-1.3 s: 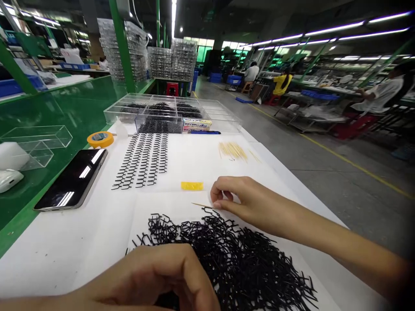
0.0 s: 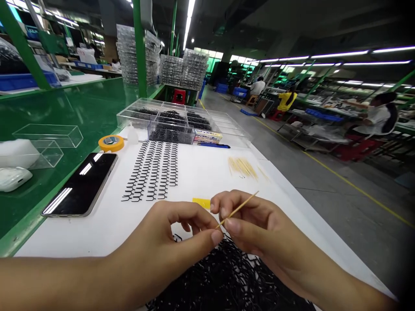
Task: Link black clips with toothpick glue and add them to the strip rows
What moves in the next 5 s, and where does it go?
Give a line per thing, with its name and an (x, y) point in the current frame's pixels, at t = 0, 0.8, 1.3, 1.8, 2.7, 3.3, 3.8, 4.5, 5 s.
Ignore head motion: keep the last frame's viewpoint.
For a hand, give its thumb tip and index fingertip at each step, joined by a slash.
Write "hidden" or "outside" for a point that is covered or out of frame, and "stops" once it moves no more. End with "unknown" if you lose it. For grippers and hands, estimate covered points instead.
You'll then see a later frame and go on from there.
wooden toothpick: (237, 209) (256, 195) (251, 187) (245, 165) (236, 181) (221, 211) (220, 214) (223, 213) (217, 214)
black Y-shaped clip: hidden hidden hidden hidden (208, 226) (201, 211) (199, 206) (195, 198) (198, 202)
left hand: (223, 232)/(221, 245) (202, 217)/(208, 230) (221, 232)/(221, 232) (212, 227)/(214, 237) (210, 220)/(221, 221) (206, 204)/(199, 209) (201, 198)/(198, 205) (197, 191)/(195, 194) (202, 196)/(199, 200)
right hand: (221, 218)/(224, 220) (241, 196)/(238, 198) (243, 186)/(238, 185) (236, 165)/(227, 167) (225, 184)/(218, 184) (228, 226)/(230, 235) (237, 232)/(230, 238) (236, 228)/(236, 237) (235, 229)/(227, 240)

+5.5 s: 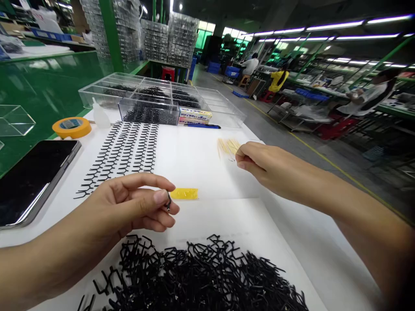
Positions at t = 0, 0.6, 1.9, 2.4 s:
wooden toothpick: hidden hidden (247, 211) (233, 220)
black Y-shaped clip: (168, 202) (170, 209) (171, 216) (169, 215)
left hand: (174, 191)/(170, 187) (176, 200)/(170, 194) (174, 211)/(171, 203) (167, 212)/(167, 200)

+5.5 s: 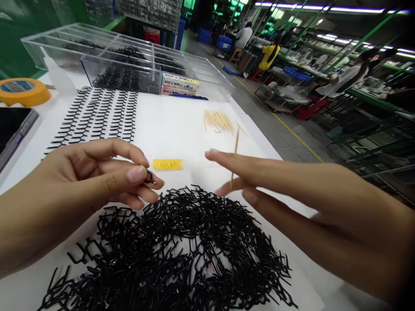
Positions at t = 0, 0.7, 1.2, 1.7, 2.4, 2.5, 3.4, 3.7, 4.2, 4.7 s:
wooden toothpick: (235, 157) (173, 147) (174, 169) (170, 176) (170, 181) (169, 180) (160, 149) (166, 150) (171, 149) (174, 149)
black Y-shaped clip: (149, 177) (148, 182) (156, 201) (153, 207) (154, 212) (155, 210) hidden hidden hidden hidden
left hand: (156, 173)/(146, 173) (154, 177)/(149, 169) (154, 211)/(152, 199) (151, 207)/(141, 217) (154, 207)/(144, 224) (153, 207)/(143, 219) (148, 192)/(140, 214) stops
right hand: (241, 181)/(201, 150) (168, 158)/(147, 169) (148, 199)/(147, 210) (144, 205)/(140, 213) (145, 212)/(140, 219) (146, 206)/(144, 219) unknown

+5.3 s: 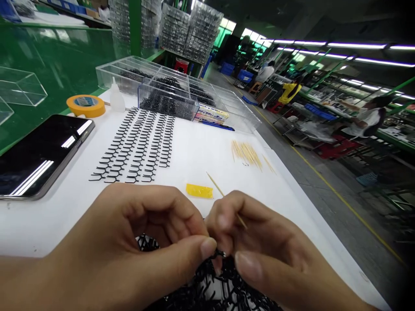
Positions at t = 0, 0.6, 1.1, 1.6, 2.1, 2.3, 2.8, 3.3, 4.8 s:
wooden toothpick: (227, 200) (231, 225) (231, 225) (232, 225) (239, 226) (240, 225) (242, 225) hidden (216, 178)
black Y-shaped clip: (218, 253) (221, 265) (221, 267) hidden hidden hidden (224, 262) (203, 206) (195, 204)
left hand: (221, 242)/(208, 246) (218, 255)/(212, 276) unknown
right hand: (236, 257)/(229, 235) (222, 261)/(216, 267) (226, 272)/(221, 273) (230, 255)/(219, 264) (234, 256)/(232, 256) (233, 256)/(231, 256) (224, 270)/(225, 268) (235, 175)/(219, 161) (210, 169)/(209, 186)

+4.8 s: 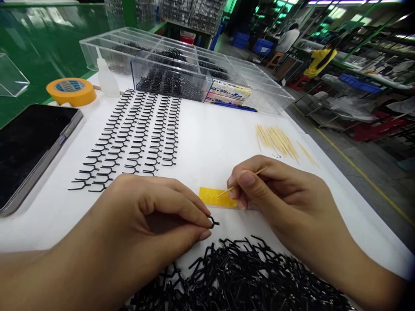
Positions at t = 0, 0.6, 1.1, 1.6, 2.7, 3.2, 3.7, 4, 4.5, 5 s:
wooden toothpick: (244, 181) (252, 203) (250, 203) (255, 186) (247, 185) (248, 207) (247, 207) (249, 209) (261, 202) (256, 205)
left hand: (206, 224)/(220, 236) (205, 224)/(218, 235) (206, 224)/(218, 234) (203, 223)/(218, 234) (205, 216)/(212, 234) (201, 218)/(213, 238) (201, 217)/(213, 238) (202, 216)/(213, 235) (201, 220)/(215, 228) (199, 223)/(213, 236)
right hand: (233, 169)/(233, 194) (240, 190)/(237, 216) (238, 185)/(236, 210) (242, 171)/(239, 199) (234, 173)/(234, 197) (238, 192)/(236, 216) (234, 191)/(233, 214) (236, 192)/(236, 218) (258, 184)/(231, 189) (252, 193)/(243, 212)

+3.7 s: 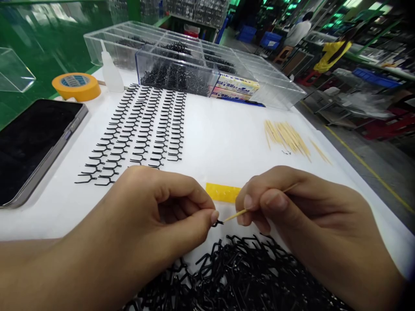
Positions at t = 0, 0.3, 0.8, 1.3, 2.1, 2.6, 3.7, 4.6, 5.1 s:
wooden toothpick: (260, 203) (263, 206) (276, 198) (270, 201) (329, 188) (329, 192) (321, 189) hidden (287, 260)
black Y-shaped clip: (217, 223) (216, 222) (224, 218) (222, 219) (196, 161) (179, 163) (181, 169) stops
left hand: (209, 214)/(222, 234) (211, 212)/(222, 232) (210, 216)/(225, 225) (207, 219)/(222, 233) (178, 160)/(184, 167) (167, 160)/(173, 167) unknown
right hand: (246, 186)/(244, 210) (248, 187)/(248, 215) (276, 178)/(242, 185) (266, 189)/(256, 209) (333, 165)/(298, 198) (338, 170)/(300, 208) (327, 167)/(290, 196) unknown

